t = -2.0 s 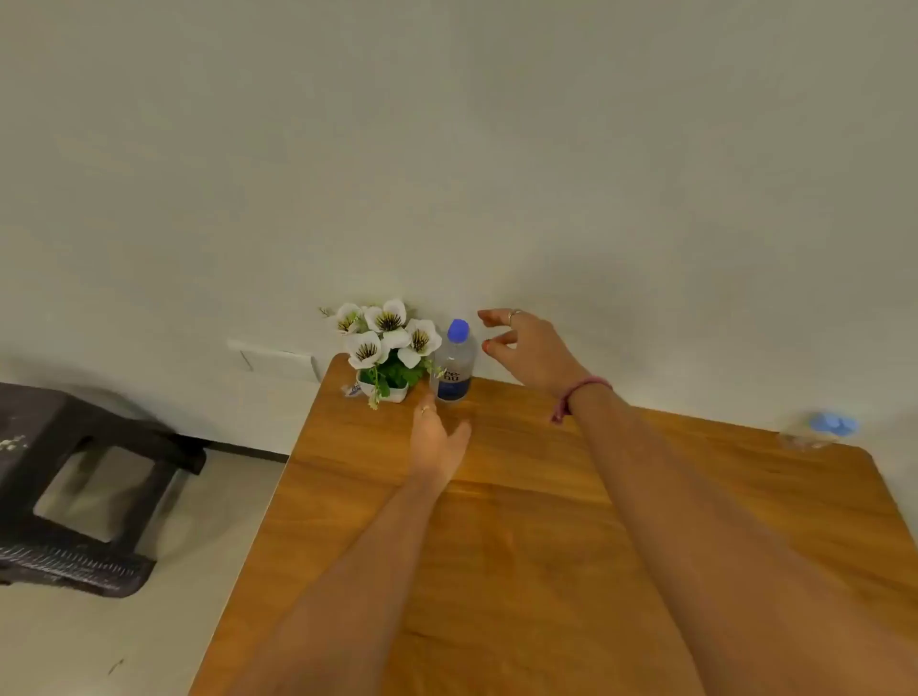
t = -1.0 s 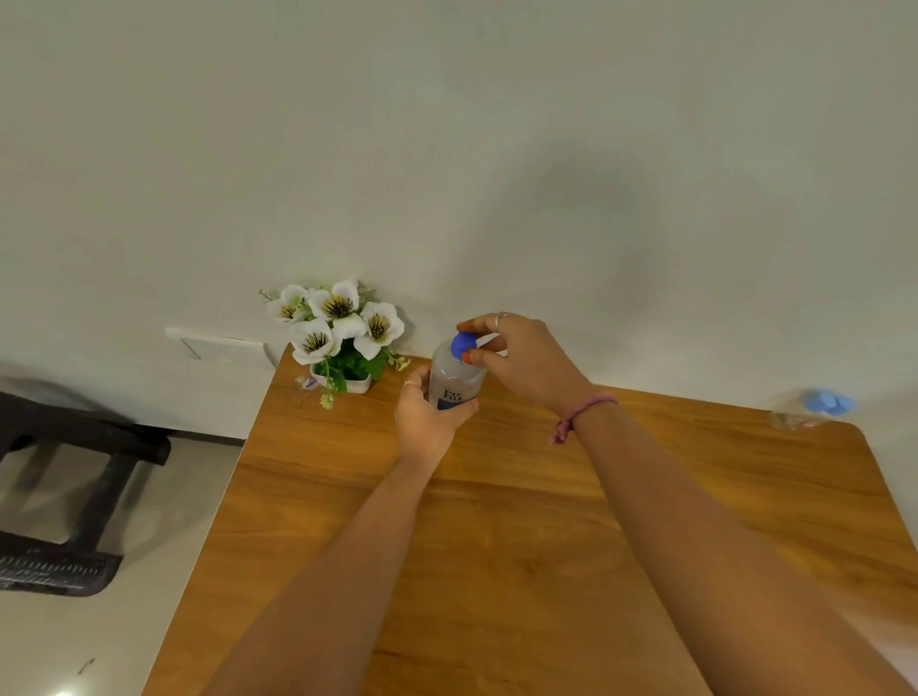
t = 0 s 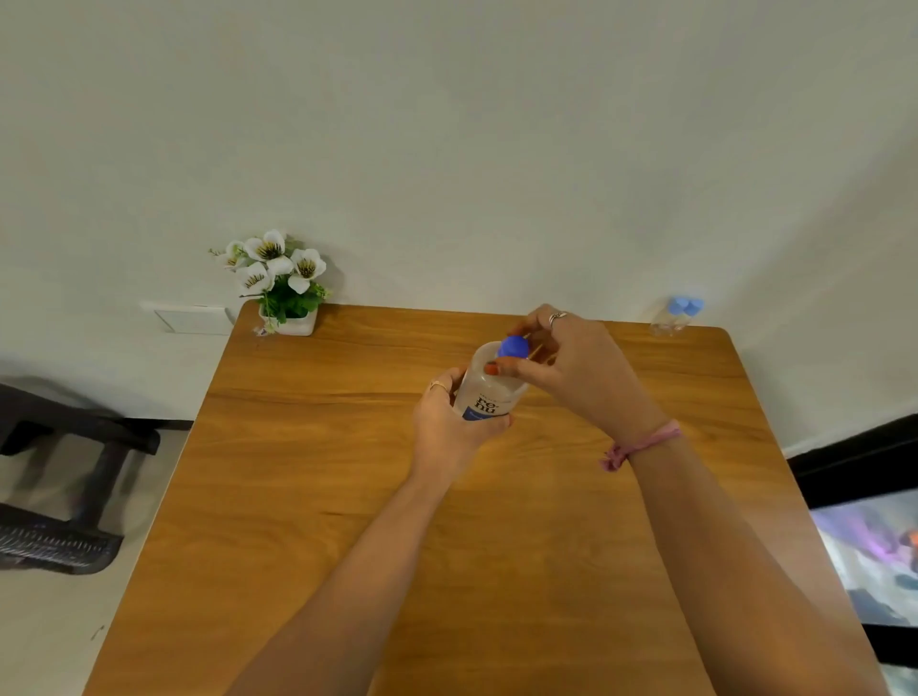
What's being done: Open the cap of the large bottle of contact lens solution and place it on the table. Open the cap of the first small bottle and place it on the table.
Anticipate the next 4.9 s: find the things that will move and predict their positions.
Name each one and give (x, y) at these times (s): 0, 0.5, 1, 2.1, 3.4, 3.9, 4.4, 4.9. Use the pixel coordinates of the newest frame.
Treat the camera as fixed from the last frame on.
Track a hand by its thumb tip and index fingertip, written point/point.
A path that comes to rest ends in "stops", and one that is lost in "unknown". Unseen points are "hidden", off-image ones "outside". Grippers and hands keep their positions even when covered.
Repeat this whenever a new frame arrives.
large clear solution bottle: (488, 386) (545, 416) (562, 439) (542, 458) (535, 470) stops
dark blue bottle cap: (514, 349) (590, 393) (613, 423) (579, 442) (570, 491) (564, 493) stops
left hand: (513, 416)/(469, 373) (570, 457)/(520, 400) (590, 484)/(536, 422) (569, 497)/(526, 453) (562, 508)/(513, 460) (478, 482)/(477, 452) (519, 368)/(528, 352) (582, 307)/(604, 293)
right hand: (488, 363)/(507, 330) (567, 417)/(563, 357) (609, 457)/(578, 390) (565, 469)/(552, 388) (570, 506)/(566, 478) (565, 509)/(561, 468) (662, 387)/(667, 364) (703, 324)/(706, 304)

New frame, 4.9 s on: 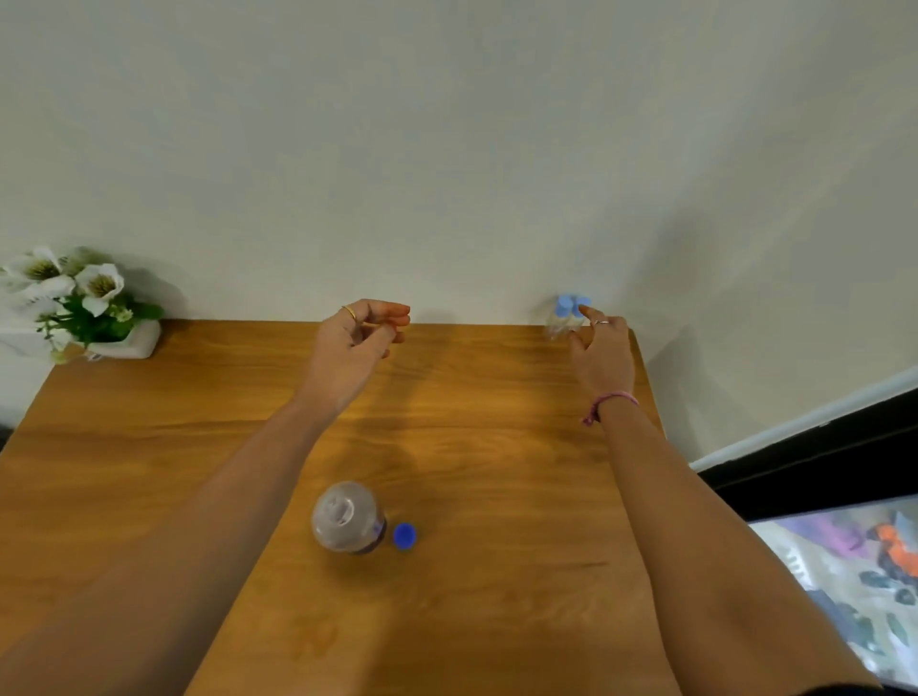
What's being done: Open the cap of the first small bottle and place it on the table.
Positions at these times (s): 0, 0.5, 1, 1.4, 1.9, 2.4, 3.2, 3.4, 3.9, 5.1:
small clear travel bottle: (556, 324) (552, 326) (497, 338) (360, 349) (147, 400) (63, 457) (24, 490) (42, 492) (136, 532) (297, 608)
small light blue cap: (565, 304) (561, 310) (515, 316) (379, 327) (130, 358) (5, 425) outside (24, 443) (206, 530) (344, 607)
left hand: (389, 326)/(408, 310) (423, 319)/(442, 307) (437, 345)/(437, 315) (379, 375)/(362, 336) (160, 430)/(167, 383) (62, 494)/(82, 436) (42, 531)/(60, 472) (62, 533)/(77, 480) (162, 562)/(148, 516) (309, 627)/(300, 576)
right hand: (576, 332)/(583, 308) (555, 323)/(564, 305) (502, 315)/(517, 299) (361, 305)/(380, 314) (70, 380)/(96, 313) outside outside outside/(0, 417) (179, 558)/(205, 525) (331, 629)/(353, 585)

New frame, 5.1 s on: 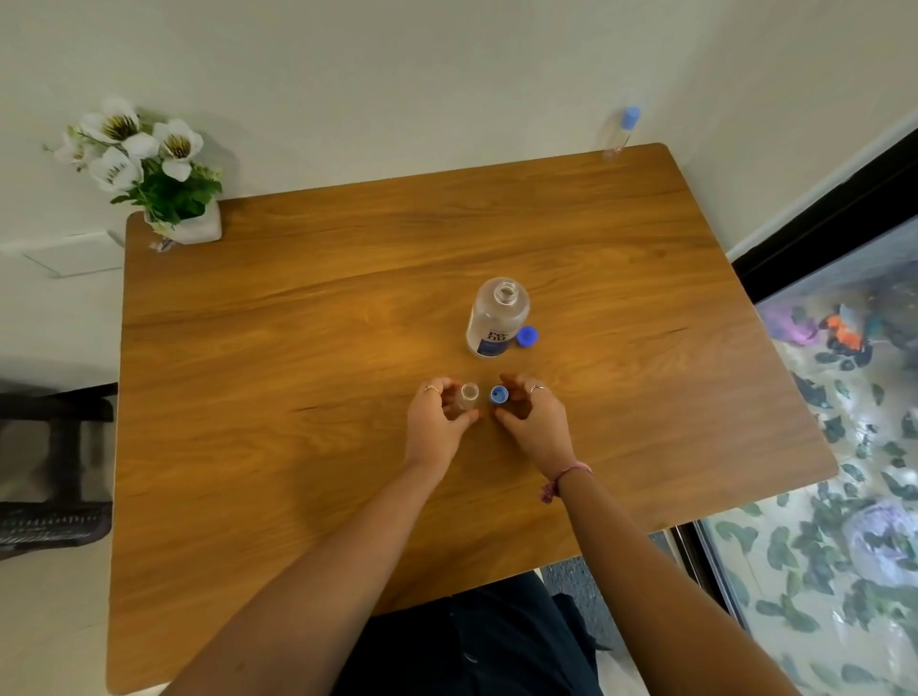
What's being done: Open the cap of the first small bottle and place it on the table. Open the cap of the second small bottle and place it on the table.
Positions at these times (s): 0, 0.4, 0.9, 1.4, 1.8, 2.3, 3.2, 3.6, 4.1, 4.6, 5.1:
small clear travel bottle: (618, 141) (618, 141) (618, 141) (609, 141) (601, 142) (548, 121) (344, 188) (358, 202) (400, 219) (532, 300) (553, 385)
small light blue cap: (630, 118) (630, 118) (630, 118) (634, 115) (619, 109) (571, 72) (346, 118) (362, 124) (425, 149) (611, 248) (587, 370)
left hand: (478, 411)/(453, 381) (429, 404)/(426, 365) (503, 185)/(513, 168) (562, 135)/(576, 117) (581, 135)/(587, 120) (568, 140)/(537, 111) (376, 210)/(328, 166) (387, 227)/(348, 183) (429, 246)/(389, 196) (556, 313)/(526, 296) (559, 390)/(538, 371)
right hand: (495, 409)/(501, 377) (542, 387)/(534, 357) (618, 212)/(615, 196) (627, 117)/(640, 103) (611, 106)/(620, 98) (569, 77)/(557, 71) (351, 144)/(303, 75) (344, 148)/(345, 120) (429, 176)/(385, 139) (594, 265)/(600, 232) (581, 382)/(580, 357)

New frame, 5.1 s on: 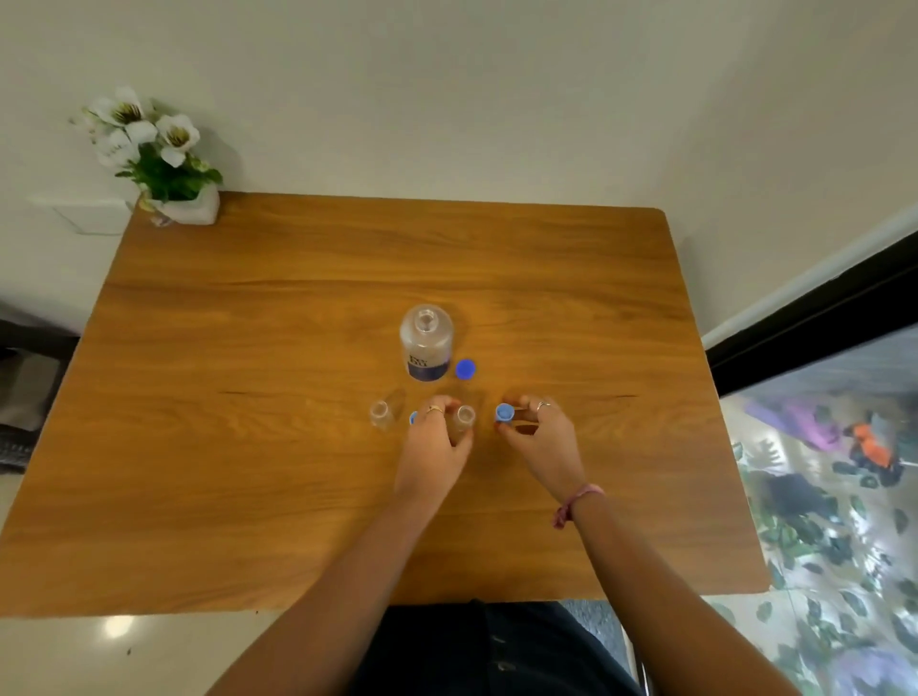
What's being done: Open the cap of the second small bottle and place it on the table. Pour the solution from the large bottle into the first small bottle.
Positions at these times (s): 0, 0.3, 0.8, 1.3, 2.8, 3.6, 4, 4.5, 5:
large clear solution bottle: (426, 343) (426, 343) (426, 343) (426, 343) (339, 80) outside outside outside outside
small clear travel bottle: (382, 415) (382, 415) (382, 415) (382, 415) (142, 44) outside outside outside outside
small light blue cap: (505, 413) (490, 415) (483, 421) stops
left hand: (471, 427)/(456, 403) (466, 428)/(447, 406) (468, 442)/(444, 388) (381, 444)/(343, 391) (178, 95)/(158, 37) outside outside outside outside
right hand: (497, 424)/(505, 399) (487, 426)/(490, 402) (495, 436)/(489, 403) (428, 374)/(454, 312) (244, 102)/outside outside outside outside outside

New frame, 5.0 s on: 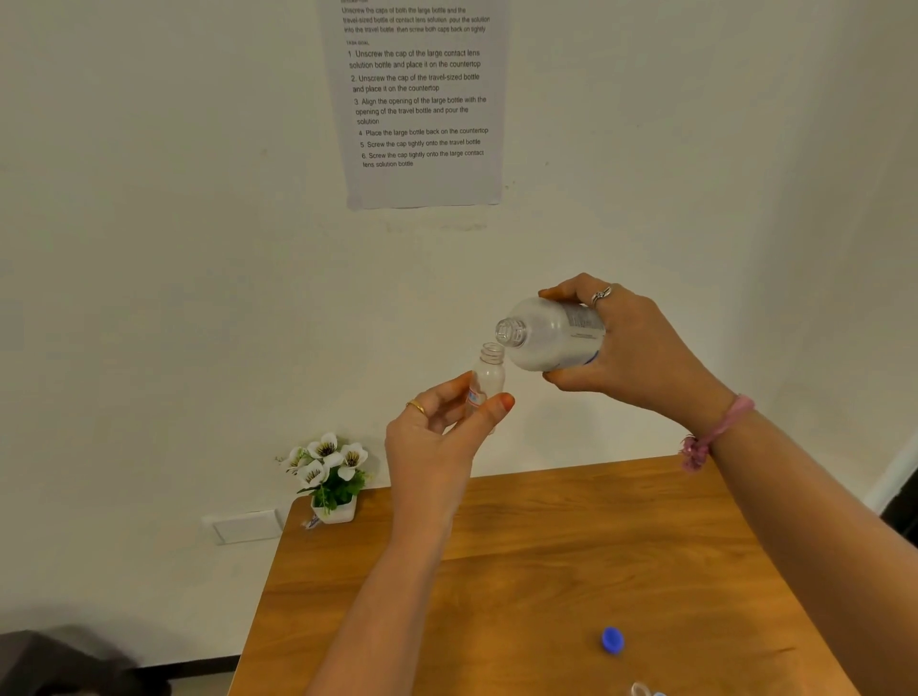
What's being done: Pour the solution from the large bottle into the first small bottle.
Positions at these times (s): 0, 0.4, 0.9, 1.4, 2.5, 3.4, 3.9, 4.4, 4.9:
small clear travel bottle: (489, 377) (490, 378) (490, 380) (493, 382) (495, 388) (503, 397) (502, 398) (503, 398) (510, 397)
left hand: (509, 394)/(481, 369) (511, 397)/(483, 369) (511, 398)/(481, 370) (512, 402)/(480, 378) (516, 407)/(481, 384) (528, 416)/(491, 392) stops
right hand: (544, 374)/(541, 301) (546, 372)/(541, 296) (546, 370)/(541, 292) (549, 369)/(541, 293) (559, 367)/(539, 292) (569, 369)/(546, 295) (568, 366)/(545, 293) (569, 365)/(545, 292) (576, 363)/(551, 289)

